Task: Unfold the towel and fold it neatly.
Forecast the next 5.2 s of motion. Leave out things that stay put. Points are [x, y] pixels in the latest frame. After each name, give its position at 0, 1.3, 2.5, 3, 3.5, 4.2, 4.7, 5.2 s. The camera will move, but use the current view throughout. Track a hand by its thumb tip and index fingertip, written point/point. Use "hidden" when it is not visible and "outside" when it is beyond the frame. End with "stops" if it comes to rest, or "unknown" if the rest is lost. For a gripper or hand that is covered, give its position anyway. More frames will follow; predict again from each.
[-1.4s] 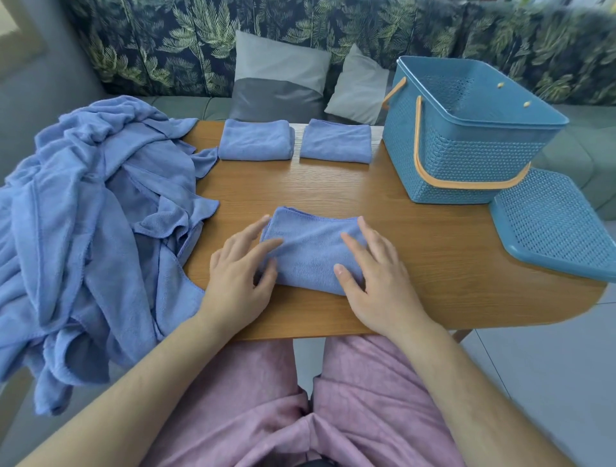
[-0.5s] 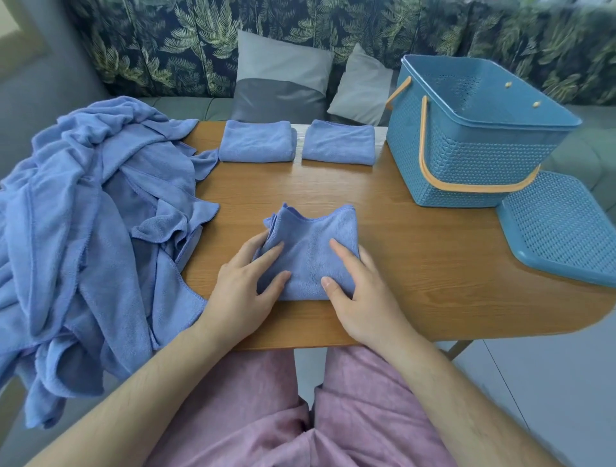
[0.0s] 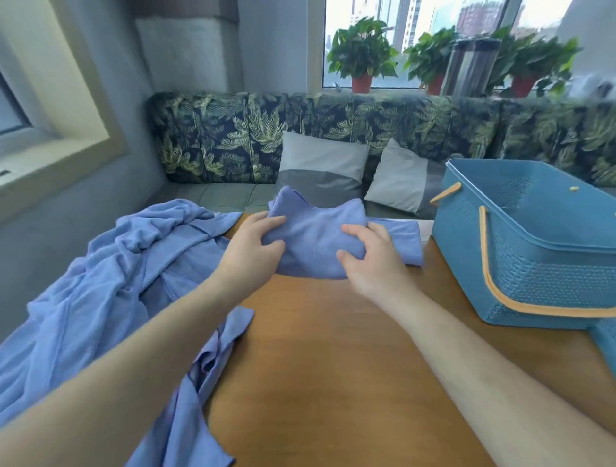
blue towel: [316, 237] [298, 232] stops
blue towel: hidden hidden [233, 325] [329, 399] [327, 399] [339, 404] [327, 412] [349, 297]
left hand: [275, 241]/[284, 215] [227, 245]/[229, 237] [231, 311]/[235, 294] [369, 416]/[353, 446] [323, 378]/[312, 384] [336, 369]/[328, 388] [301, 305]/[303, 287] [218, 148]/[231, 131]
right hand: [341, 251]/[341, 226] [236, 242]/[237, 226] [282, 291]/[269, 273] [376, 369]/[380, 356] [399, 349]/[400, 365] [393, 360]/[389, 368] [434, 292]/[416, 288] [517, 151]/[495, 130]

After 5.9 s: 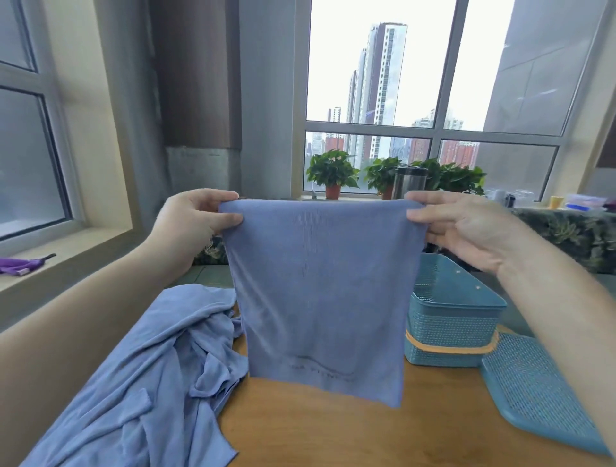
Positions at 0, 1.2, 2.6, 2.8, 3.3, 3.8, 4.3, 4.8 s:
blue towel: [322, 294] [316, 366] [319, 412] [319, 414] [320, 429] [316, 407] [320, 403] [323, 403]
left hand: [240, 216]/[236, 196] [259, 401]/[260, 400] [310, 436]/[306, 410] [314, 408]/[312, 381] [310, 358]/[309, 353] [308, 349]/[311, 339] [306, 346]/[309, 344] [296, 345]/[295, 334]
right hand: [408, 217]/[402, 200] [376, 408]/[371, 405] [331, 438]/[340, 414] [323, 408]/[327, 379] [324, 357]/[322, 346] [324, 347]/[323, 345] [332, 350]/[326, 334] [356, 335]/[356, 318]

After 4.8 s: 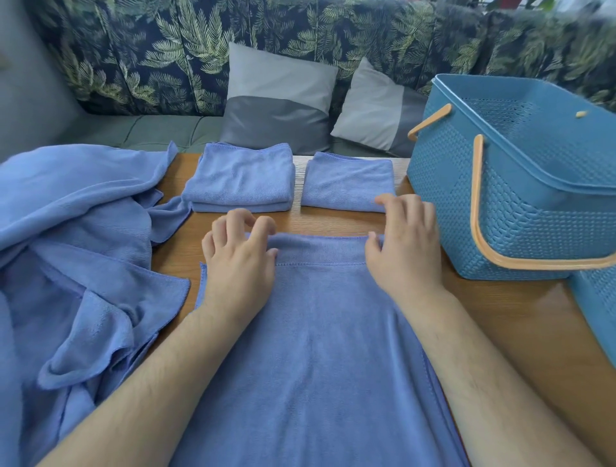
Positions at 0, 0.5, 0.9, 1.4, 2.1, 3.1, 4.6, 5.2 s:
blue towel: [318, 347] [309, 354] [307, 358] [309, 355] [309, 349] [319, 272] [307, 381] outside
left hand: [269, 255]/[267, 237] [299, 268]/[289, 263] [291, 257]/[283, 253] [232, 258]/[227, 259] [232, 237]/[225, 239] [110, 53]/[92, 24] [157, 453]/[155, 466] [116, 458]/[122, 465]
right hand: [375, 236]/[378, 207] [324, 268]/[332, 264] [323, 264]/[333, 248] [379, 256]/[386, 254] [380, 242]/[384, 237] [517, 71]/[524, 52] [464, 450]/[465, 447] outside

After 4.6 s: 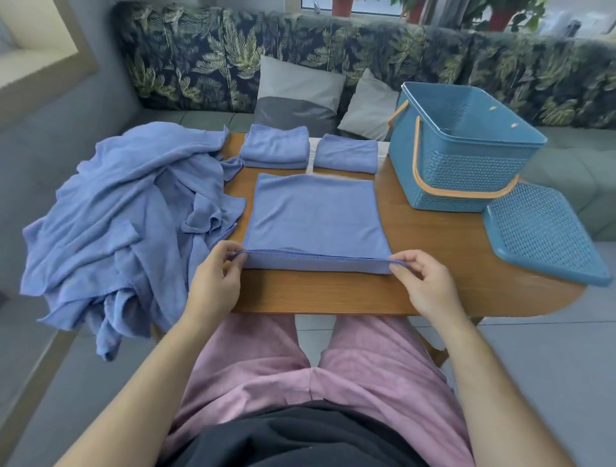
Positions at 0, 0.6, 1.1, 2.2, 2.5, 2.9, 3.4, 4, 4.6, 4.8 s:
blue towel: [316, 223] [316, 262] [313, 247] [312, 242] [317, 243] [321, 256] [314, 257] [300, 252] [309, 260] [307, 258]
left hand: [244, 253]/[246, 253] [232, 244]/[235, 245] [248, 223]/[255, 211] [311, 241]/[311, 220] [313, 249]/[310, 228] [314, 256]/[318, 233] [312, 329]/[313, 272] [300, 320]/[308, 276] [278, 260]/[280, 265] [274, 248]/[275, 259]
right hand: [392, 265]/[391, 260] [404, 261]/[390, 264] [376, 229]/[367, 226] [316, 246]/[325, 225] [326, 239]/[326, 220] [324, 257]/[326, 236] [325, 292]/[322, 265] [338, 303]/[328, 293] [352, 274]/[366, 248] [352, 272]/[358, 264]

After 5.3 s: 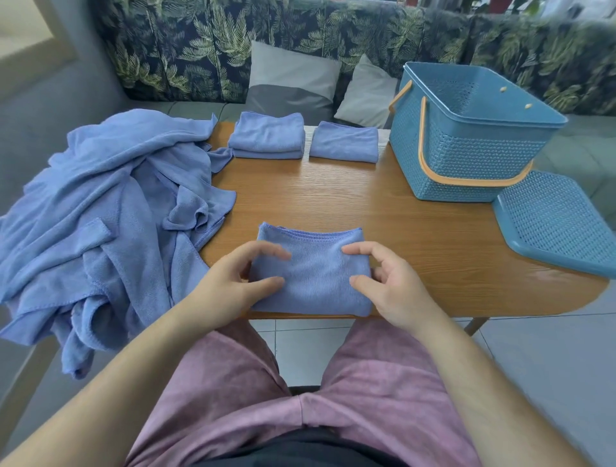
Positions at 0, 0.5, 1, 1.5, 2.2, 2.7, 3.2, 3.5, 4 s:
blue towel: [313, 272] [309, 269] [311, 266] [315, 248] [349, 128] [348, 138] stops
left hand: [283, 280]/[289, 251] [284, 269]/[272, 243] [295, 276]/[283, 241] [293, 255]/[288, 224] [329, 126]/[331, 105] [341, 147]/[338, 135] [330, 162]/[328, 155] [270, 190]/[272, 187] [107, 173]/[99, 170]
right hand: [351, 279]/[341, 253] [352, 264]/[353, 245] [326, 277]/[347, 245] [336, 259]/[343, 224] [364, 133]/[372, 116] [354, 148]/[357, 141] [335, 171]/[334, 160] [281, 201]/[278, 191] [123, 171]/[120, 159]

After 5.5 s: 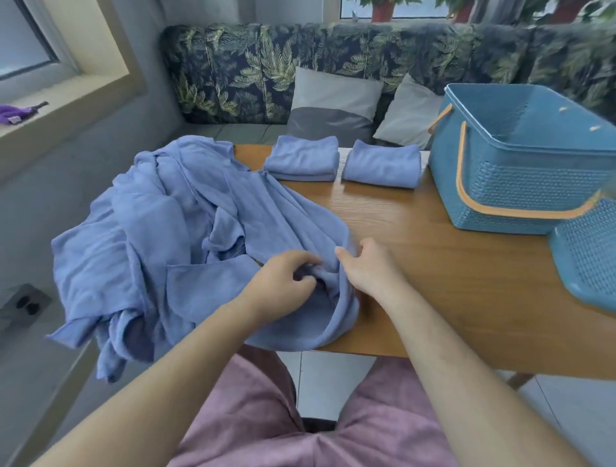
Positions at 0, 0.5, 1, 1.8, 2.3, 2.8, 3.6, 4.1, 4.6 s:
blue towel: [294, 265] [293, 265] [310, 263] [333, 137] [373, 146] [351, 167] [341, 228] [339, 238] [332, 252]
left hand: [303, 278]/[321, 265] [264, 248]/[254, 255] [243, 210]/[236, 214] outside outside [258, 16]/outside [271, 242]/[267, 245] [267, 243]/[265, 251] [295, 275]/[294, 266]
right hand: [339, 247]/[353, 252] [352, 243]/[353, 243] [407, 229]/[416, 228] outside outside [477, 20]/outside [420, 264]/[424, 278] [421, 265]/[423, 279] [376, 272]/[383, 266]

